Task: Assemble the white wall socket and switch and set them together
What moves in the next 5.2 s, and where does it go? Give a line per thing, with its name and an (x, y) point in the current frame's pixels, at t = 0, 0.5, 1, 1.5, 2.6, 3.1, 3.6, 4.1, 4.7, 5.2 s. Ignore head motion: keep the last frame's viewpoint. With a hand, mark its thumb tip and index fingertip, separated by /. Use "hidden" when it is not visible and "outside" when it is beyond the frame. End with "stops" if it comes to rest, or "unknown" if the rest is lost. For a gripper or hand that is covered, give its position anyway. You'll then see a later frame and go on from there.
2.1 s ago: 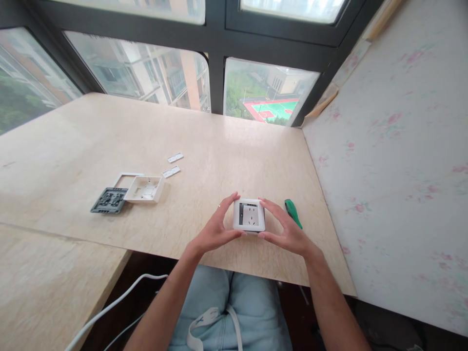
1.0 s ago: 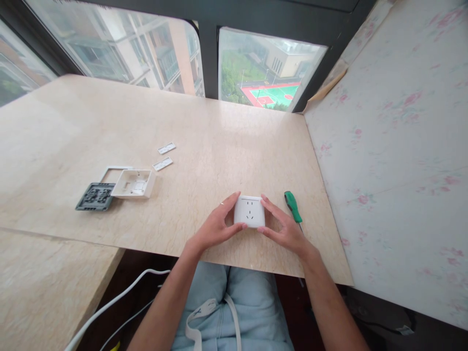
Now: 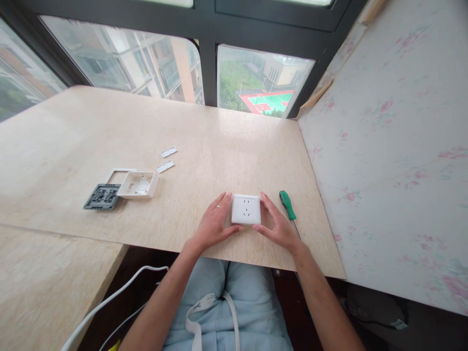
white wall socket: (246, 210) (247, 210) (280, 216) (315, 215) (323, 214) stops
green-handled screwdriver: (290, 211) (290, 211) (290, 211) (290, 211) (296, 198) (280, 214) (254, 213) (253, 218) (232, 222) (232, 222)
left hand: (243, 228)/(233, 193) (242, 225)/(232, 194) (276, 235)/(267, 201) (307, 231)/(305, 200) (317, 230)/(311, 200) (275, 214)/(277, 195) (258, 212)/(263, 198) (257, 215)/(257, 198) (239, 223)/(242, 211) (194, 209)/(200, 206)
right hand: (254, 226)/(262, 194) (255, 223)/(267, 196) (289, 235)/(298, 222) (322, 236)/(330, 226) (322, 248)/(330, 238) (309, 246)/(303, 239) (305, 245)/(299, 240) (306, 245)/(299, 240) (304, 248)/(297, 242) (271, 227)/(267, 223)

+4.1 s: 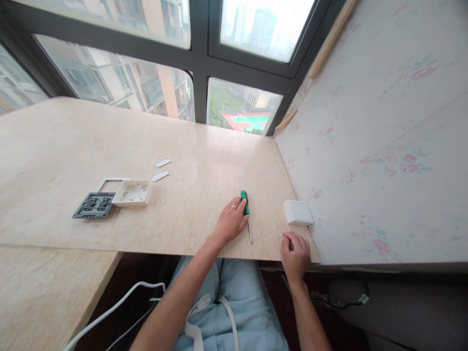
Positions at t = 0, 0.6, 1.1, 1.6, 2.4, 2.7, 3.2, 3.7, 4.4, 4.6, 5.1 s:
white open mounting box: (133, 193) (133, 193) (133, 193) (128, 196) (215, 203) (224, 219) (219, 223) (215, 227) (214, 229) (213, 231) (210, 239)
left hand: (247, 216)/(246, 201) (231, 223)/(234, 212) (191, 212)/(196, 210) (192, 216)/(195, 221) (191, 214)/(196, 212) (194, 213)/(196, 212) (194, 212)/(196, 211) (207, 222)/(206, 214) (203, 219)/(204, 214) (181, 208)/(183, 207) (114, 208)/(69, 204)
right hand: (288, 238)/(283, 235) (287, 240)/(282, 237) (260, 221)/(256, 219) (132, 212)/(128, 186) (213, 216)/(219, 186) (220, 234)/(226, 202) (213, 236)/(222, 208) (214, 235)/(227, 213) (225, 242)/(231, 219) (226, 244)/(232, 223) (226, 246)/(233, 225)

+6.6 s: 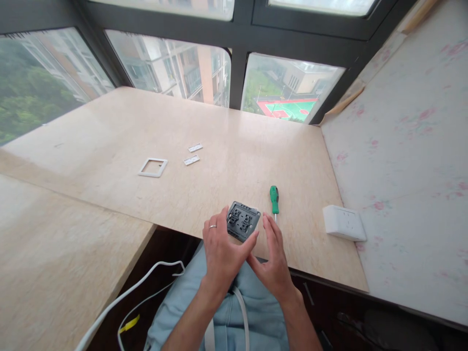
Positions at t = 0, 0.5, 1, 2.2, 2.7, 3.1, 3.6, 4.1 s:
white open mounting box: (234, 234) (234, 234) (240, 237) (242, 206) stops
left hand: (252, 230)/(229, 207) (252, 234)/(231, 209) (239, 240)/(229, 216) (236, 235)/(238, 208) stops
right hand: (249, 245)/(265, 218) (250, 236)/(264, 206) (249, 238)/(256, 207) (251, 239)/(255, 210) stops

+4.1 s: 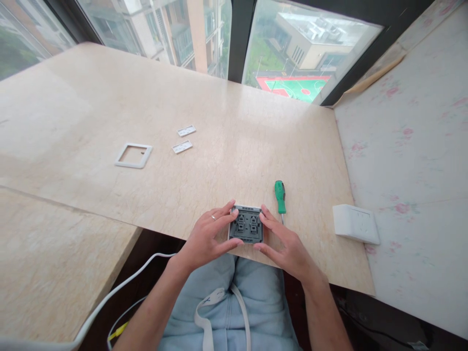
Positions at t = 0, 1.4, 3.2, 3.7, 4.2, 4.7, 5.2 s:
white open mounting box: (248, 208) (251, 204) (247, 222) stops
white square switch frame: (133, 155) (133, 155) (142, 158) (160, 137) (151, 144) (155, 140) (155, 140)
small metal screw: (143, 153) (143, 153) (143, 153) (143, 153) (143, 153) (148, 162) (171, 164)
right hand: (257, 245)/(258, 213) (259, 239)/(259, 211) (149, 164)/(150, 163) (164, 149)/(167, 147) (150, 150)/(151, 149) (147, 163)/(152, 158) (177, 170)/(178, 169)

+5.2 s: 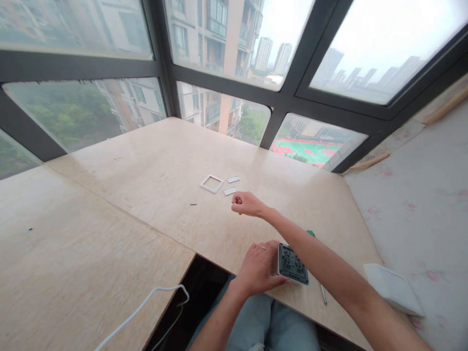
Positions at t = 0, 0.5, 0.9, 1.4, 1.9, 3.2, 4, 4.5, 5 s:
small metal screw: (233, 203) (304, 234) (310, 254) (310, 254) (308, 260) (305, 264) stops
small metal screw: (193, 205) (193, 205) (193, 205) (193, 205) (193, 205) (193, 205) (193, 205) (201, 208) (210, 211)
left hand: (291, 285)/(283, 245) (291, 283)/(281, 239) (299, 281)/(301, 248) (296, 278)/(299, 248) (299, 280)/(297, 244) unknown
right hand: (235, 208)/(236, 207) (304, 235)/(303, 234) (317, 255)/(310, 255) (318, 259)/(308, 252) (314, 263)/(308, 257) (311, 268)/(306, 260) (311, 290)/(317, 260) (324, 293)/(323, 270) (324, 289)/(322, 270)

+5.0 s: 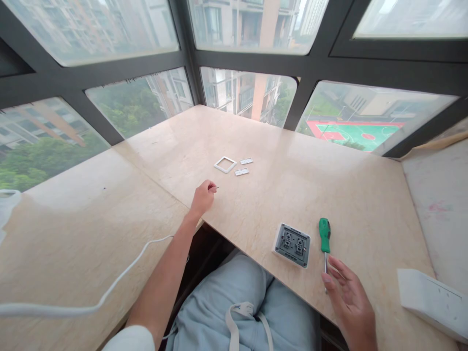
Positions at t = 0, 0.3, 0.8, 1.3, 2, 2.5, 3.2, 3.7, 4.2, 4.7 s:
small metal screw: (217, 187) (249, 203) (285, 227) (287, 231) (286, 234) (286, 237) (285, 237) hidden hidden hidden
left hand: (214, 189)/(217, 190) (249, 202)/(248, 203) (284, 228)/(286, 227) (284, 231)/(289, 232) (283, 233)/(290, 235) (285, 235)/(290, 239) (282, 240)/(286, 239) (288, 245)/(293, 225) (292, 255)/(296, 229) (292, 255)/(295, 228)
right hand: (324, 276)/(330, 260) (323, 274)/(329, 259) (303, 261)/(315, 237) (292, 258)/(296, 234) (292, 258)/(295, 235) (292, 258)/(295, 236) (292, 258)/(295, 235) (292, 258)/(296, 234) (292, 258)/(295, 235) (304, 253)/(313, 227)

